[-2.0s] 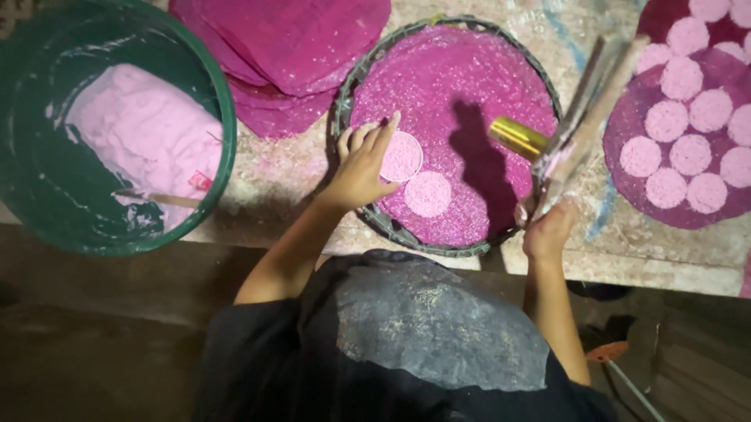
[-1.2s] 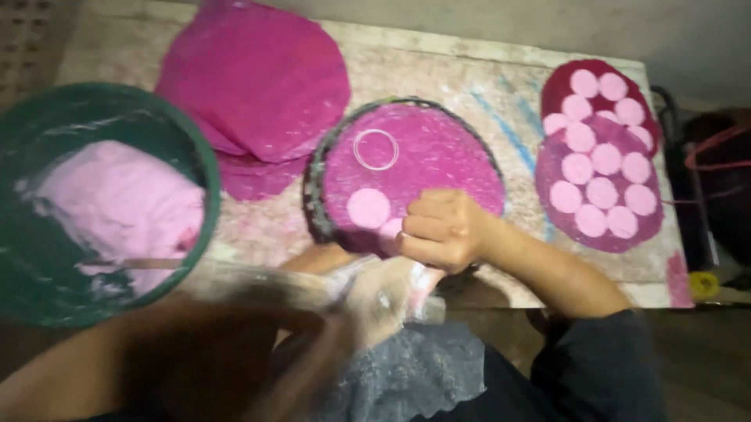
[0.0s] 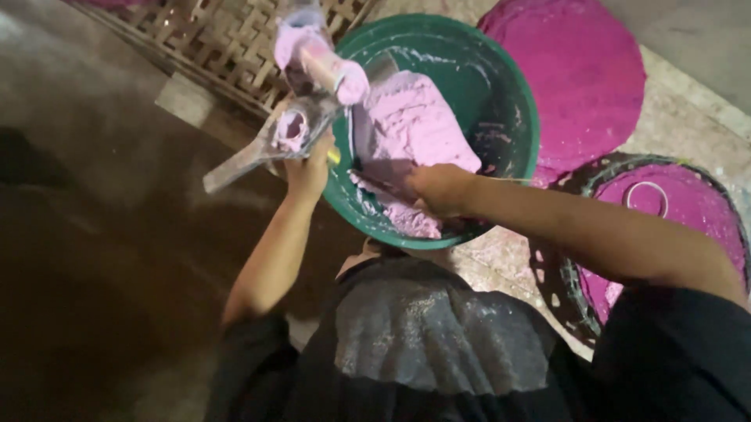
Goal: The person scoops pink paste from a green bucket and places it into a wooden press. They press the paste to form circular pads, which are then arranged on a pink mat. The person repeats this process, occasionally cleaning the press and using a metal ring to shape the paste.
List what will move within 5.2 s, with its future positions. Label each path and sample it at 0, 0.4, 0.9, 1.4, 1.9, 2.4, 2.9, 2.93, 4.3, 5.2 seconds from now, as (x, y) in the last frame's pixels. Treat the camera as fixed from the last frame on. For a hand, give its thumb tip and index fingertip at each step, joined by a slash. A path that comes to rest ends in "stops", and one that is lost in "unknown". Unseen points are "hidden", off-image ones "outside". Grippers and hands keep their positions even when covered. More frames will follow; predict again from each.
wooden press with brass barrel: (299, 111) (311, 113) (324, 114) (325, 109) (327, 112) (324, 99) (401, 135) (402, 134) (403, 129) (355, 115)
narrow wooden-handled spatula: (393, 190) hidden hidden hidden hidden hidden (444, 153) (444, 152) (449, 144) (436, 147)
left hand: (329, 133)/(329, 126) (336, 127)/(333, 119) (346, 124)/(340, 119) (348, 122)/(338, 105) (352, 128)/(336, 105) (342, 113)/(332, 96) (418, 158)/(412, 118) (417, 163)/(413, 125) (408, 131)/(400, 82) (358, 117)/(368, 97)
right hand: (419, 208)/(415, 194) (424, 168)/(426, 162) (411, 179)/(420, 183) (423, 197)/(404, 184) (412, 200)/(417, 194) (464, 215)/(437, 216) (465, 165)/(450, 157) (455, 173)/(441, 157) (460, 155)/(455, 154) (492, 177)/(488, 165)

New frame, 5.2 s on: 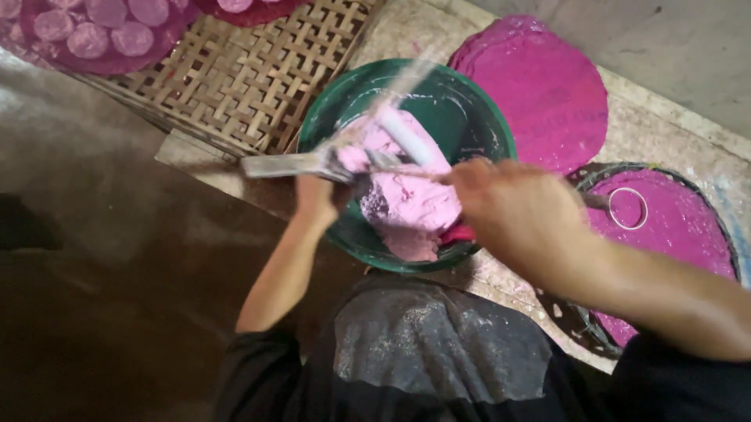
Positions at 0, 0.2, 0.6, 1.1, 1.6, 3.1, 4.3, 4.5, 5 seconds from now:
wooden press with brass barrel: (345, 152) (349, 142) (350, 125) (339, 120) (641, 282) outside (672, 270) (650, 253) (642, 253)
narrow wooden-handled spatula: (422, 175) (378, 140) (399, 142) (401, 188) (403, 229) stops
left hand: (348, 153)/(355, 135) (373, 154)/(350, 121) (373, 143)/(349, 98) (362, 170)/(362, 150) (577, 304)/(578, 270) (565, 247)/(567, 210) (626, 196)/(638, 183) (578, 172)/(598, 173) (576, 177)/(588, 181)
right hand: (477, 197)/(472, 186) (421, 185)/(400, 145) (429, 179)/(423, 155) (434, 209)/(429, 174) outside (743, 376)/(715, 311) (720, 319)/(671, 341) (703, 287)/(658, 319) (682, 282)/(668, 325)

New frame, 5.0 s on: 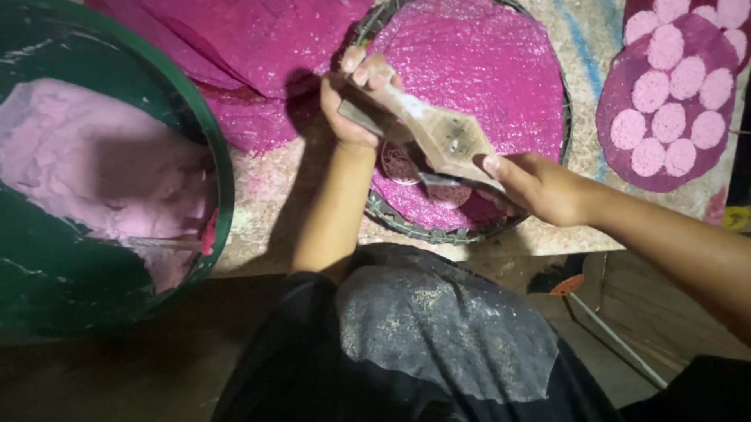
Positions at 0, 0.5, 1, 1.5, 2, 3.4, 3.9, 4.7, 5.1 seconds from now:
wooden press with brass barrel: (440, 141) (415, 128) (429, 123) (427, 126) (585, 134) (424, 89) (403, 66) (433, 37) (444, 29)
thin shaping ring: (404, 162) (404, 162) (404, 162) (404, 162) (410, 157) (406, 105) stops
left hand: (327, 75)/(346, 72) (289, 41)/(320, 47) (313, 30)/(345, 37) (314, 34)/(356, 22) (407, 187)/(409, 104) (304, 13)/(331, 39) outside/(314, 5) outside (360, 18)/(389, 38)
right hand: (487, 159)/(498, 199) (460, 154)/(456, 172) (478, 140)/(483, 177) (478, 167)/(456, 148) (614, 206)/(557, 158) (464, 92)/(484, 134) (445, 82)/(450, 100) (480, 52)/(487, 83) (483, 57)/(481, 92)

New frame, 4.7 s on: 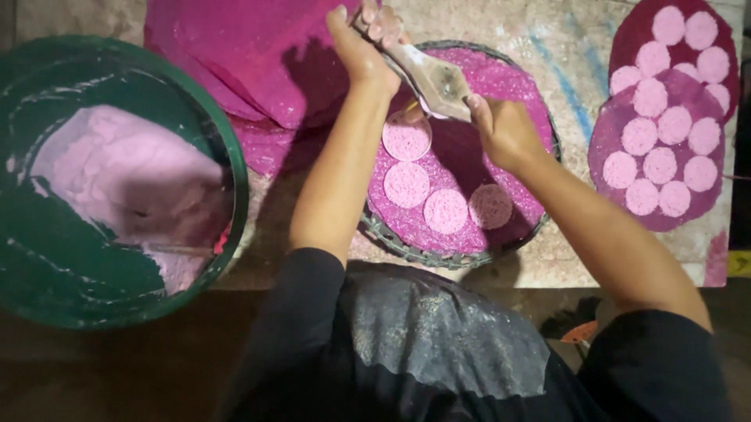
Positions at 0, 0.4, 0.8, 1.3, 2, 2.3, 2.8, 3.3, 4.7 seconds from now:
wooden press with brass barrel: (432, 82) (443, 76) (492, 72) (551, 121) (594, 132) (485, 328) (377, 415) (72, 251) outside
thin shaping ring: (406, 136) (406, 136) (408, 135) (405, 134) (440, 100) (456, 84) stops
narrow wooden-handled spatula: (174, 249) (174, 249) (174, 249) (174, 249) (174, 249) (174, 249) (174, 249) (174, 249) (189, 221)
left hand: outside/(368, 17) (370, 66)/(396, 84) (383, 143)/(392, 110) (413, 157)/(390, 99) (509, 133)/(524, 53) (486, 318)/(502, 302) (357, 393)/(363, 358) (83, 313)/(112, 290) (44, 206)/(12, 196)
right hand: (473, 96)/(482, 123) (477, 100)/(478, 131) (521, 113)/(489, 139) (559, 171)/(519, 168) (577, 199)/(551, 190) (557, 337)/(594, 292) (451, 411)/(454, 368) (144, 118)/(72, 109) (243, 214)/(235, 215)

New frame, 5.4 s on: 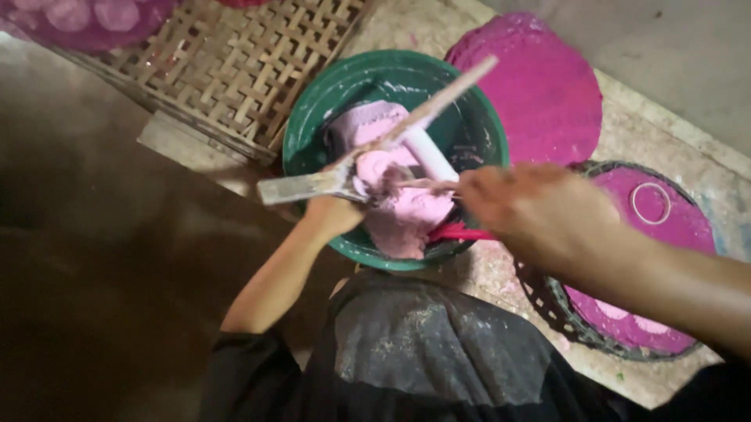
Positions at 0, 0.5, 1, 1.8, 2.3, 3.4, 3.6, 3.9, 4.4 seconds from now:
wooden press with brass barrel: (366, 166) (360, 154) (387, 165) (322, 127) (332, 114) (524, 223) (577, 257) (626, 340) (674, 287)
narrow wooden-handled spatula: (432, 184) (430, 177) (427, 183) (423, 153) (404, 140) (379, 197) stops
left hand: (382, 189)/(374, 149) (384, 174)/(364, 126) (403, 176)/(398, 135) (353, 145)/(324, 101) (360, 130)/(330, 77) (469, 270)/(484, 249) (507, 281)/(522, 231) (576, 332)/(588, 298) (636, 284)/(656, 269)
right hand: (501, 210)/(478, 186) (495, 203)/(476, 183) (436, 200)/(433, 185) (496, 175)/(477, 159) (431, 176)/(421, 145) (673, 213)/(635, 117) outside/(722, 183) (679, 393)/outside (690, 385)/(647, 305)

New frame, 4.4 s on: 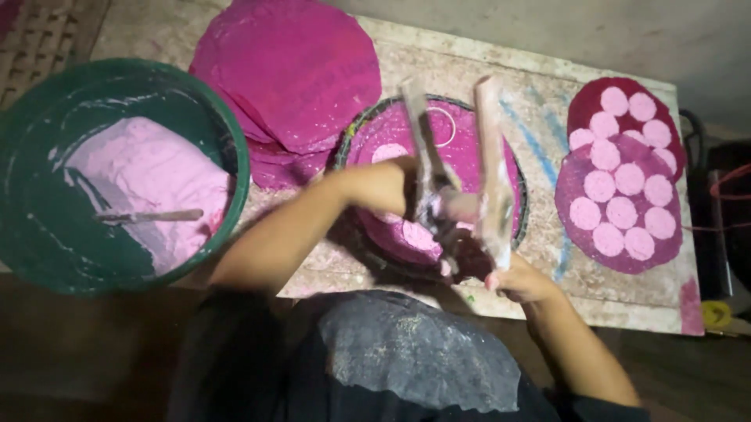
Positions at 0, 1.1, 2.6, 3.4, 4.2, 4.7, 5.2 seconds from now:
wooden press with brass barrel: (460, 199) (507, 204) (405, 188) (399, 180) (413, 171) (489, 182) (556, 230)
thin shaping ring: (435, 125) (435, 125) (435, 125) (435, 125) (435, 125) (393, 207) (433, 190)
left hand: (420, 211)/(442, 188) (362, 215)/(356, 175) (324, 122)/(341, 122) (328, 107)/(348, 112) (348, 98)/(366, 102) (388, 240)/(399, 169) (427, 218)/(447, 148)
right hand: (489, 287)/(462, 224) (495, 279)/(474, 229) (445, 208)/(453, 248) (432, 205)/(436, 235) (444, 195)/(442, 209) (520, 233)/(479, 217) (579, 289)/(539, 257)

